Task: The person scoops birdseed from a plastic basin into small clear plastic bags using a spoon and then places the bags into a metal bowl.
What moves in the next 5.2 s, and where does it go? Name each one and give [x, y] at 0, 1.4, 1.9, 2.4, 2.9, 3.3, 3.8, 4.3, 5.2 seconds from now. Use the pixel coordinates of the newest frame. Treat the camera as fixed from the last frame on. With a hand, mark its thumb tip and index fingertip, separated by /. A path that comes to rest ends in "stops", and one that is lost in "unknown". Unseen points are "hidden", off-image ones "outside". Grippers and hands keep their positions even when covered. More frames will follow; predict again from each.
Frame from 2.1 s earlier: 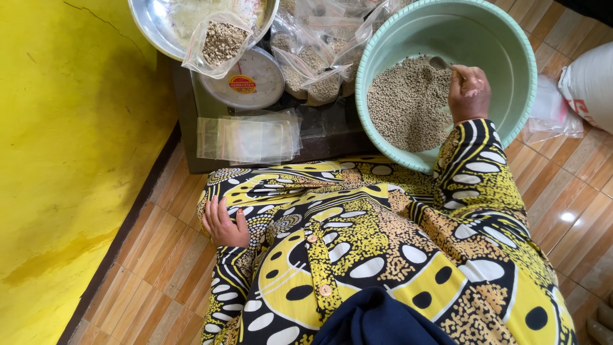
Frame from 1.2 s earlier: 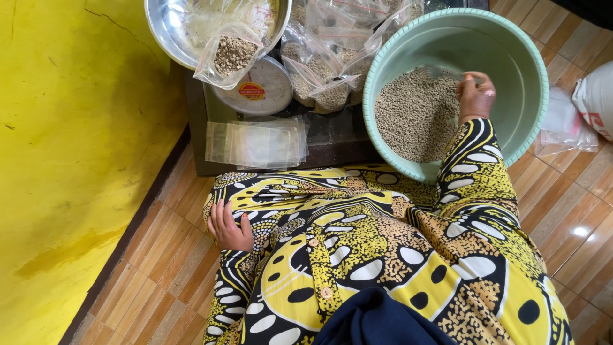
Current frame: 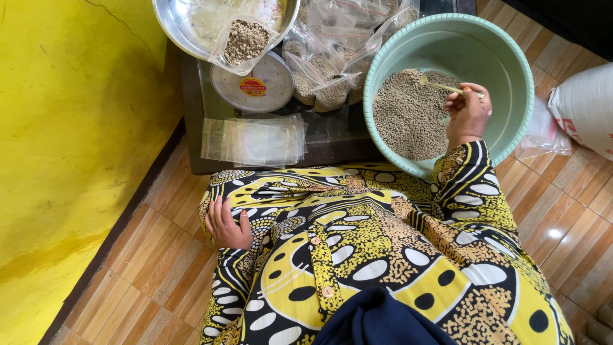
metal spoon: [443, 87] [317, 18] [406, 48] [451, 80] [431, 98] [421, 97] [418, 96] [419, 99] [408, 131]
clear plastic bag of birdseed: [243, 43] [243, 43] [243, 43] [243, 43] [243, 43] [243, 43] [243, 43] [243, 35] [243, 20]
left hand: [243, 210]/[229, 198] [250, 212]/[234, 198] [253, 211]/[237, 197] [254, 210]/[239, 196] [256, 209]/[240, 196] [257, 210]/[240, 197] [259, 209]/[242, 195] [254, 181]/[246, 168] outside
right hand: [470, 87]/[469, 83] outside [459, 25]/[442, 43] [493, 78]/[488, 78] [448, 93]/[443, 95] [430, 102]/[430, 102] [427, 103]/[424, 99] [431, 106]/[426, 106] [411, 149]/[418, 133]

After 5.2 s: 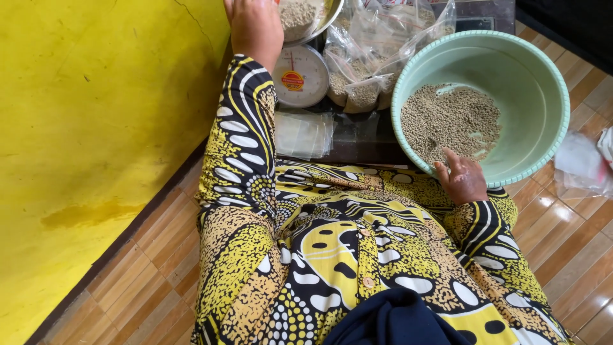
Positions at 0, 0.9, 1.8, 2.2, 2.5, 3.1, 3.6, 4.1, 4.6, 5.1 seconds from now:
clear plastic bag of birdseed: [297, 15] [366, 134] [356, 141] [356, 139] [355, 139] [353, 139] [347, 139] [346, 139] stops
left hand: outside [354, 127]/[352, 127] [345, 133]/[346, 132] [350, 132]/[348, 130] [349, 132]/[348, 131] [347, 131]/[347, 130] [341, 131]/[343, 129] [341, 132]/[342, 132] [342, 134]/[343, 134] [342, 134]/[344, 137]
right hand: [437, 164]/[446, 148] [440, 158]/[439, 151] [380, 139]/[385, 142] [380, 137]/[383, 139] [377, 135]/[379, 138] [372, 134]/[375, 136] [368, 132]/[369, 135] [365, 131]/[367, 133] [355, 134]/[357, 132] [357, 139]/[362, 135]

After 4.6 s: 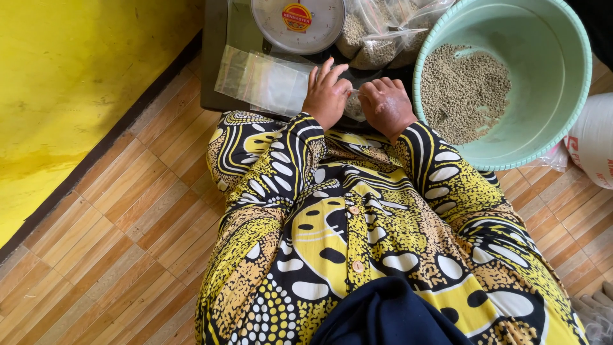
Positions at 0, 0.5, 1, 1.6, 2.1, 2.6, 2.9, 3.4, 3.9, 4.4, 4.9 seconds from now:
clear plastic bag of birdseed: [354, 104] [354, 107] [361, 105] [397, 73] [392, 64] [391, 59] stops
small clear zip bag: hidden hidden hidden [251, 74] [251, 74] [251, 74] [251, 74] [235, 73] [232, 59] [199, 42] [356, 102]
left hand: [345, 93]/[346, 93] [344, 93]/[347, 97] [352, 92]/[349, 87] [295, 83]/[293, 80] [275, 83]/[276, 78] [216, 81]/[209, 71] [220, 77]/[199, 79] [207, 84]/[201, 86] [211, 68]/[213, 64] [199, 58]/[202, 56] [326, 113]/[325, 112]
right hand: [362, 96]/[365, 93] [361, 102]/[367, 97] [371, 106]/[382, 109] [408, 60]/[397, 66] [428, 45]/[435, 28] [422, 97]/[423, 95] [429, 117]/[430, 110] [430, 117]/[429, 112] [417, 116]/[417, 113] [409, 116]/[408, 115] [390, 127]/[393, 112]

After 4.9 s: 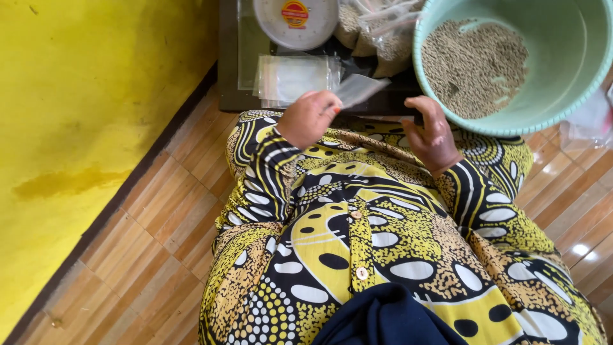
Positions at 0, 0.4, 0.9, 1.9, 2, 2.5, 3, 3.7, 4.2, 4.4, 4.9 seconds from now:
metal spoon: [448, 99] [448, 99] [448, 99] [448, 99] [448, 99] [448, 99] [448, 99] [448, 99] [446, 91] [448, 87] [527, 52]
small clear zip bag: [356, 91] [399, 131] [410, 131] [410, 135] [408, 134] [401, 124] [405, 126] [406, 108] [429, 29] [460, 38] [496, 25]
left hand: [337, 108]/[336, 107] [371, 131]/[372, 121] [380, 131]/[372, 132] [387, 131]/[380, 129] [387, 131]/[378, 131] [372, 129]/[382, 119] [375, 140]/[370, 139] [370, 128]/[368, 126] [346, 92]/[343, 88] [359, 104]/[362, 101] [393, 88]/[396, 86]
right hand: [405, 117]/[405, 101] [408, 129]/[407, 125] [418, 131]/[430, 109] [412, 139]/[414, 124] [411, 139]/[411, 127] [395, 142]/[400, 129] [393, 140]/[405, 124] [424, 125]/[427, 110] [448, 107]/[451, 94] [450, 99]/[453, 90] [552, 58]/[544, 58]

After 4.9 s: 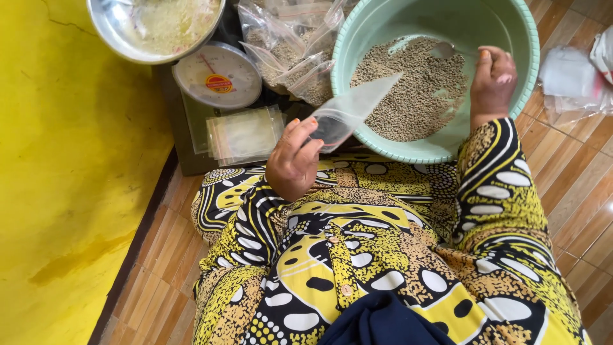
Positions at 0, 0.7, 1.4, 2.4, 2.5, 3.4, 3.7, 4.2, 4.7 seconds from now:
metal spoon: [460, 53] [431, 81] [484, 58] [460, 38] [454, 46] [444, 57] [470, 53] [448, 83] [455, 39]
small clear zip bag: [351, 109] [368, 80] [397, 60] [402, 130] [403, 134] [404, 111] [404, 100] [406, 93] [409, 134]
left hand: [321, 142]/[320, 143] [342, 109]/[341, 104] [375, 75]/[376, 75] [383, 137]/[379, 136] [381, 144]/[379, 141] [383, 122]/[385, 115] [382, 105]/[385, 98] [382, 107]/[386, 101] [389, 143]/[386, 141]
right hand: [486, 52]/[479, 53] [452, 73]/[443, 74] [546, 44]/[531, 47] [485, 38]/[480, 34] [478, 40]/[474, 37] [490, 48]/[481, 46] [533, 36]/[520, 35] [471, 87]/[468, 87] [482, 38]/[477, 33]

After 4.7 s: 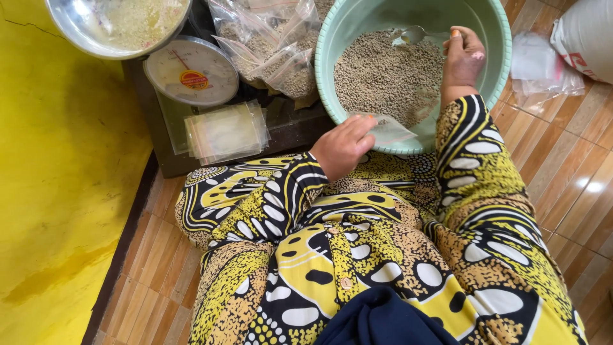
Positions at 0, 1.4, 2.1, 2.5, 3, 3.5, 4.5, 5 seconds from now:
metal spoon: [429, 35] [448, 49] [455, 50] [416, 36] [388, 53] [431, 48] [409, 97] [407, 101]
small clear zip bag: [390, 131] [387, 91] [386, 95] [383, 134] [381, 130] [382, 107] [384, 101] [389, 102]
left hand: [371, 141]/[368, 140] [367, 96]/[370, 91] [361, 106]/[365, 102] [365, 136]/[363, 134] [361, 140]/[366, 127] [362, 113]/[362, 105] [367, 98]/[372, 94] [371, 107]/[370, 103]
right hand: [454, 34]/[449, 29] [507, 28]/[493, 27] [517, 52]/[506, 51] [441, 34]/[435, 31] [420, 44]/[412, 42] [485, 30]/[474, 30] [425, 105]/[423, 97] [421, 111]/[418, 106]

